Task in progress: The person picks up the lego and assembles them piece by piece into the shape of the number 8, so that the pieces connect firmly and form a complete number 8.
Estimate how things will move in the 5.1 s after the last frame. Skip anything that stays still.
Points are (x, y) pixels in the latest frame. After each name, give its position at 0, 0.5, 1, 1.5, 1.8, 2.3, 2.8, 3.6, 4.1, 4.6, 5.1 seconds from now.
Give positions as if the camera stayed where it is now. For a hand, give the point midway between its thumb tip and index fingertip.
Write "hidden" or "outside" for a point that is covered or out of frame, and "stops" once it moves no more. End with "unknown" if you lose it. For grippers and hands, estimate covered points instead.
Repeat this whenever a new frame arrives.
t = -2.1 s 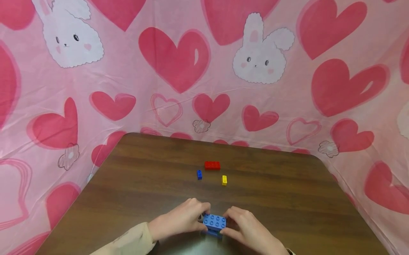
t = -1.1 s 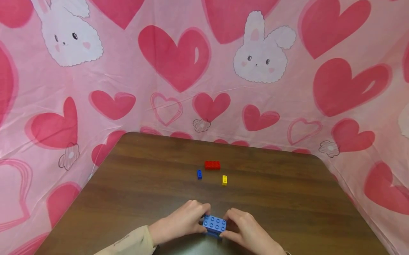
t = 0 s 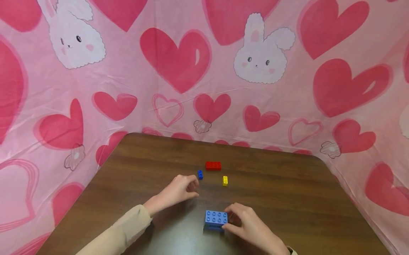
small dark blue lego brick: (201, 174) (201, 174) (201, 174) (201, 175) (200, 174) (200, 175) (200, 179) (205, 192) (206, 200) (208, 206) (210, 210)
left hand: (198, 194) (198, 178) (199, 175) (201, 177) (201, 177) (201, 177) (200, 182) (206, 196) (207, 204) (210, 211) (211, 215)

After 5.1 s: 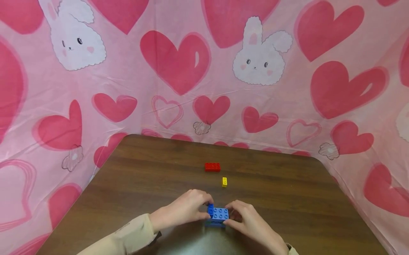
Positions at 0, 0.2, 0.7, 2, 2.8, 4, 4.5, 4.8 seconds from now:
right hand: (224, 220) (223, 220) (223, 220) (223, 220) (223, 220) (231, 191) (229, 185) (229, 184)

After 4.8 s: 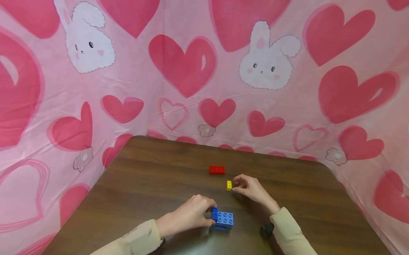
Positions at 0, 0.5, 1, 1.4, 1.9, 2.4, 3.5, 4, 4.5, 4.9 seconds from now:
small yellow lego brick: (229, 186) (229, 185) (229, 186) (229, 186) (231, 187) (231, 190) (233, 202) (233, 205) stops
right hand: (234, 187) (231, 187) (229, 187) (230, 187) (232, 188) (231, 192) (233, 205) (232, 208) (233, 210) (234, 211)

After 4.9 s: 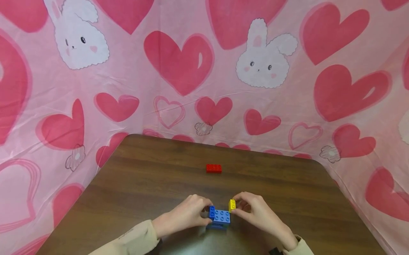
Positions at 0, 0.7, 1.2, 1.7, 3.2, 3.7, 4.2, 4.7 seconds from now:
small yellow lego brick: (232, 205) (231, 208) (229, 211) (229, 212) stops
right hand: (232, 209) (231, 212) (229, 215) (229, 217) stops

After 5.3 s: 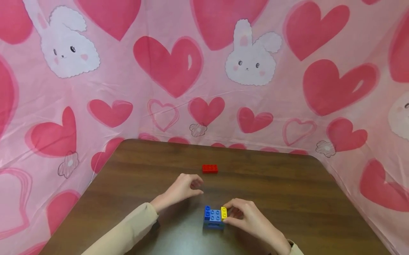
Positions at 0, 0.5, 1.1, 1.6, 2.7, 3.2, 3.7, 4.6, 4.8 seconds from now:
left hand: (203, 190) (203, 179) (203, 171) (205, 169) (205, 169) (205, 170) (204, 170) (205, 175) (205, 176)

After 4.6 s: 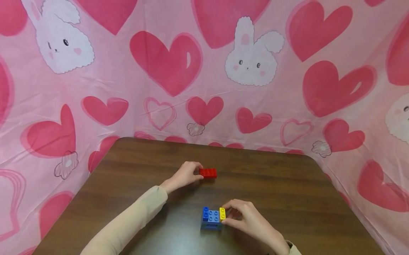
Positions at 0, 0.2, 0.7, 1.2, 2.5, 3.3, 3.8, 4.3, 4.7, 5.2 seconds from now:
red lego brick: (208, 173) (209, 175) (209, 179) (210, 185) (215, 199) (215, 207) (215, 209) stops
left hand: (203, 175) (203, 176) (204, 181) (204, 187) (208, 202) (208, 211) (209, 213) stops
right hand: (221, 219) (221, 219) (221, 219) (221, 220) (224, 214) (223, 211) (223, 212) stops

